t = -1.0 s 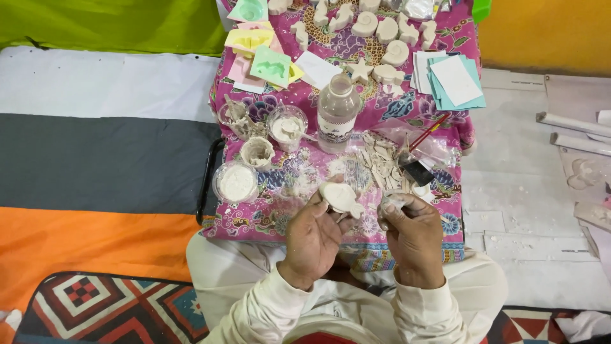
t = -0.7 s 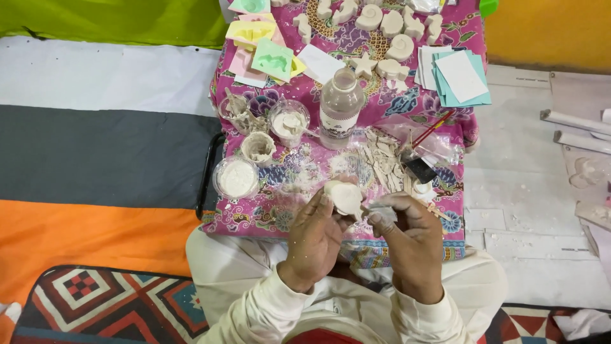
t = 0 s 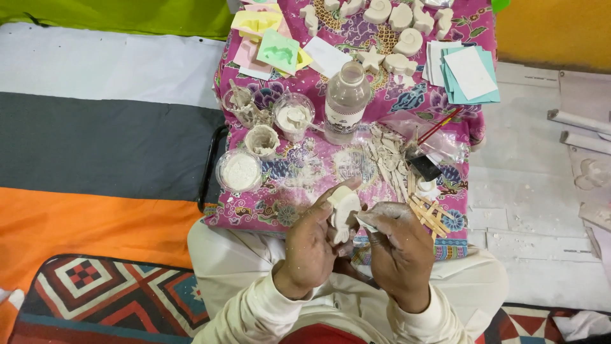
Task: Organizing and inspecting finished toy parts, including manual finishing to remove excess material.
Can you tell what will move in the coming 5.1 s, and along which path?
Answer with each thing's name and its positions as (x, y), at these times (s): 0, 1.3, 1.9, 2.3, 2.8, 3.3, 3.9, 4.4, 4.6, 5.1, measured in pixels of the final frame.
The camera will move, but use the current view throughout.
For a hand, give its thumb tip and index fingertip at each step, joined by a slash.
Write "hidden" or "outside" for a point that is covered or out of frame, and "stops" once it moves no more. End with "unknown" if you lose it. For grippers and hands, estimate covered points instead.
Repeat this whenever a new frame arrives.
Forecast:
left hand: (326, 207)/(355, 179) (334, 218)/(361, 187) (332, 207)/(362, 183) (331, 211)/(362, 187) (329, 208)/(358, 186) (321, 193)/(336, 175) (320, 191)/(346, 171) (338, 195)/(346, 169) (348, 204)/(345, 170) (354, 214)/(352, 183)
right hand: (365, 228)/(364, 216) (367, 230)/(374, 238) (372, 221)/(380, 214) (370, 274)/(349, 266) (365, 239)/(363, 233) (373, 246)/(379, 238) (376, 216)/(381, 209) (376, 216)/(384, 207) (383, 212)/(386, 210) (377, 219)/(379, 219)

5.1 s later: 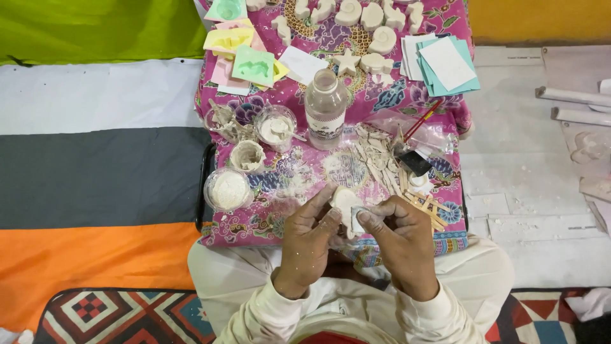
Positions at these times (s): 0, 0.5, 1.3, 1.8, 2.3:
left hand: (339, 217)/(336, 186) (344, 220)/(346, 193) (345, 220)/(351, 198) (345, 218)/(353, 198) (323, 193)/(325, 159)
right hand: (363, 219)/(366, 219) (364, 227)/(373, 231) (366, 233)/(380, 238) (373, 215)/(385, 221) (406, 184)/(411, 170)

